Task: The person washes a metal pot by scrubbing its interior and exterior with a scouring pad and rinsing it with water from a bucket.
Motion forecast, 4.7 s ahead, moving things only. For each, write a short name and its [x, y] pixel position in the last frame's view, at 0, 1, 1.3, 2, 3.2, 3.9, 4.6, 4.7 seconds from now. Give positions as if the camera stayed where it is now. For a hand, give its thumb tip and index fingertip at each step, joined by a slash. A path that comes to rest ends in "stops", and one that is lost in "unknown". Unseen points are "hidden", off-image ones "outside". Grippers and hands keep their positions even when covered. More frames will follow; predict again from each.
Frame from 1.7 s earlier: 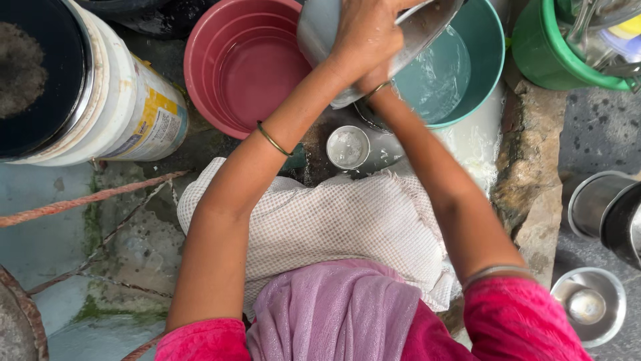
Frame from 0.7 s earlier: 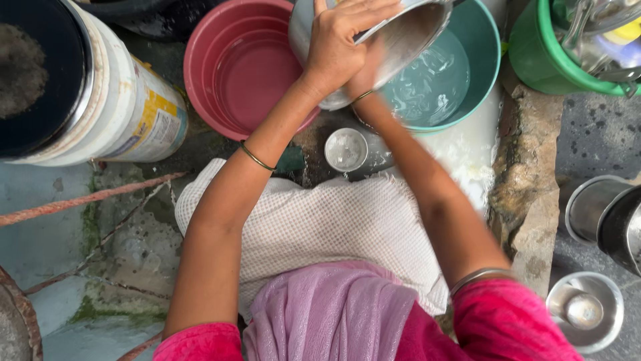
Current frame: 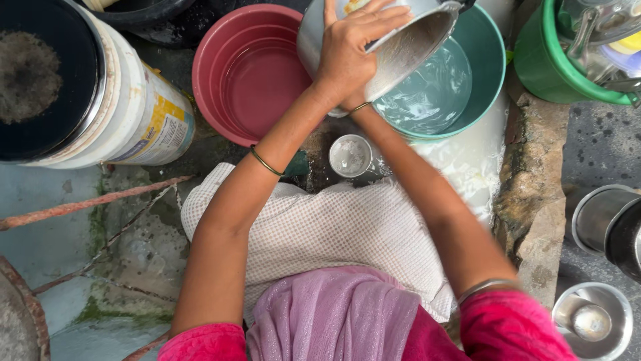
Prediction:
aluminium pressure cooker pot: [379, 42] [397, 65] [390, 50] [368, 70] [383, 63] [382, 67] [383, 60] [382, 66]
grey scouring pad: hidden [351, 88] [342, 93] [352, 55] [362, 112] [343, 63] [339, 57] [342, 104]
left hand: [375, 41]/[406, 20] [375, 15]/[384, 6] [349, 2]/outside [306, 61]/[314, 39] [318, 58]/[327, 41] [318, 64]/[326, 36] [319, 72]/[322, 40] [320, 72]/[327, 41]
right hand: [334, 63]/[341, 45] [350, 92]/[351, 78] [339, 96]/[335, 84] [355, 75]/[344, 58] [362, 119]/[355, 118] [347, 75]/[346, 71] [339, 73]/[339, 63] [350, 106]/[340, 99]

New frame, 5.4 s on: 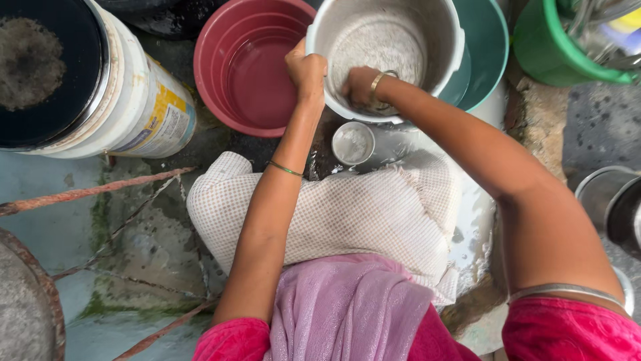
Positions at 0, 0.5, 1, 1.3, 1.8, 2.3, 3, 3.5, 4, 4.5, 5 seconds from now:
aluminium pressure cooker pot: [386, 48] [383, 60] [398, 63] [397, 60] [392, 61] [397, 60] [402, 54] [405, 58] [381, 64] [384, 69] [385, 51]
grey scouring pad: [348, 90] [345, 41] [349, 92] [377, 14] [375, 7] [358, 15] outside [362, 1] outside outside [432, 70]
left hand: [322, 64]/[327, 36] [328, 98]/[322, 82] [334, 70]/[340, 49] [334, 74]/[339, 47] [328, 75]/[336, 57] [330, 67]/[337, 49] [336, 63]/[342, 45] [337, 59]/[341, 48] [318, 50]/[323, 25] [329, 43]/[336, 34] [333, 61]/[328, 17]
right hand: [354, 99]/[348, 95] [351, 32]/[368, 24] [359, 102]/[344, 88] outside/[391, 5] outside [356, 11]/outside [355, 9]/outside [371, 16]/outside [388, 9]/outside [417, 10]/outside [443, 49]/[465, 45]

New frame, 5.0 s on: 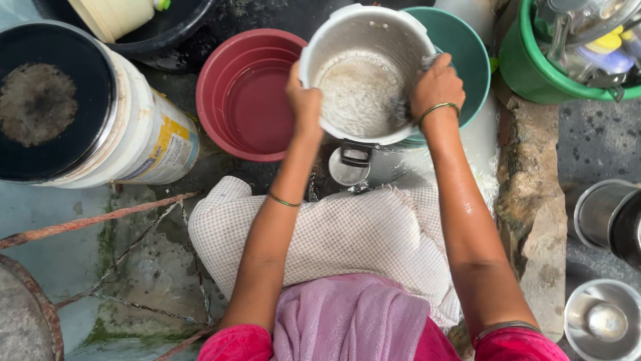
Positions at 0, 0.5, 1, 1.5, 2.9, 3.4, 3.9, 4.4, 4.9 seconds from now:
aluminium pressure cooker pot: [367, 76] [375, 86] [374, 91] [373, 77] hidden [373, 72] [373, 82] stops
grey scouring pad: [413, 90] [356, 38] [415, 98] [399, 113] [408, 37] [379, 85] [379, 79] [380, 73] [393, 51]
left hand: [319, 88]/[312, 50] [318, 77]/[329, 50] [329, 66]/[336, 46] [330, 100]/[314, 75] unknown
right hand: [420, 72]/[440, 66] [351, 40]/[353, 16] [423, 59]/[426, 32] [409, 95]/[434, 63] [385, 75]/[388, 64] [371, 111]/[363, 94] [329, 104]/[323, 96] [365, 92]/[368, 72] [374, 70]/[376, 47]

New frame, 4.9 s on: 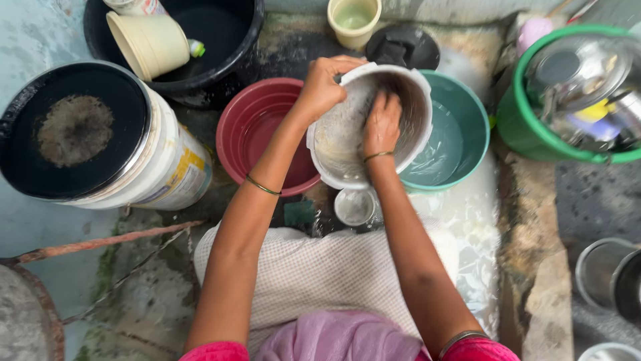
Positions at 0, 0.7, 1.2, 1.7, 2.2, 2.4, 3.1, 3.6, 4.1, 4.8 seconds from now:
aluminium pressure cooker pot: [369, 125] [365, 123] [369, 117] [372, 119] [376, 129] [379, 130] [377, 138] [373, 140] [368, 133] [371, 133]
grey scouring pad: [387, 96] [373, 104] [332, 120] [369, 89] [376, 141] [342, 162] [334, 125] [360, 121] [326, 120] [328, 121]
left hand: [341, 92]/[368, 69] [336, 90]/[358, 64] [336, 90]/[359, 63] [329, 96]/[352, 63] [333, 99]/[353, 74] [332, 105]/[348, 75] [325, 127]/[334, 100] [319, 134]/[326, 106] [318, 114]/[323, 108] [311, 112]/[322, 113]
right hand: [370, 112]/[372, 92] [371, 128]/[364, 116] [344, 130]/[338, 113] [357, 104]/[385, 89] [365, 168]/[359, 162] [350, 170]/[337, 161] [332, 138]/[338, 118] [358, 126]/[373, 104] [330, 121]/[337, 108] [327, 121]/[339, 102]

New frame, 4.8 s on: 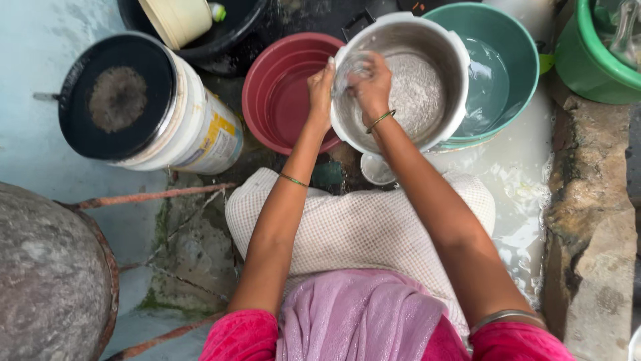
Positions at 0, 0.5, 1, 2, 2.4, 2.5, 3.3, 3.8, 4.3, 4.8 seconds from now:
aluminium pressure cooker pot: [400, 84] [397, 60] [370, 75] [394, 54] stops
grey scouring pad: [353, 72] [345, 89] [367, 130] [371, 102] [365, 110] [365, 112] [425, 43] [423, 54] [412, 70] [401, 88]
left hand: [335, 63]/[346, 64] [325, 92]/[331, 90] [331, 41]/[329, 21] [360, 61]/[384, 30] [351, 64]/[380, 36] [351, 65]/[379, 36] [355, 65]/[383, 33] [362, 61]/[393, 29] [359, 58]/[391, 25] [359, 39]/[371, 17]
right hand: [351, 71]/[364, 51] [334, 98]/[345, 81] [376, 132]/[359, 134] [382, 106]/[370, 85] [369, 114]/[361, 99] [367, 114]/[359, 100] [395, 82]/[393, 63] [414, 84]/[408, 66] [358, 92]/[358, 77] [361, 76]/[356, 82]

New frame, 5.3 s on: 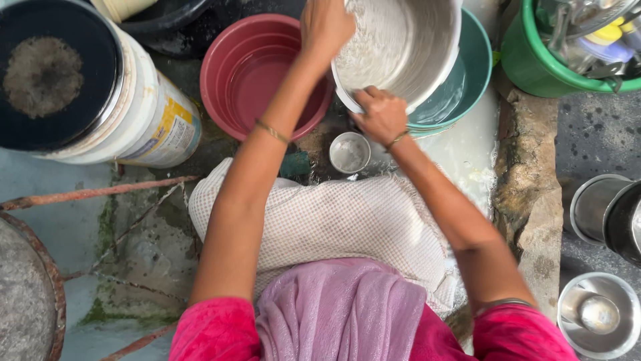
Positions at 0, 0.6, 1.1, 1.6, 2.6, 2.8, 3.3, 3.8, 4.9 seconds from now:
aluminium pressure cooker pot: [393, 45] [388, 56] [385, 59] [388, 61] [399, 63] [380, 61] [387, 76] [390, 69] [390, 69]
grey scouring pad: [363, 98] [360, 109] [342, 104] [387, 84] [412, 27] [359, 80] [417, 79] [350, 76] [373, 87]
left hand: [341, 15]/[341, 4] [329, 49]/outside [318, 29]/[314, 22] [302, 30]/[299, 35] [329, 43]/[331, 49] [304, 57]/[310, 62] [313, 71]/[315, 82] [330, 63]/[331, 54] [325, 69]/[325, 67]
right hand: [350, 108]/[354, 93] [360, 119]/[347, 106] [338, 116]/[330, 96] [379, 103]/[379, 100] [398, 51]/[397, 35] [357, 88]/[356, 77] [383, 92]/[397, 86] [354, 92]/[356, 82] [386, 108]/[380, 92]

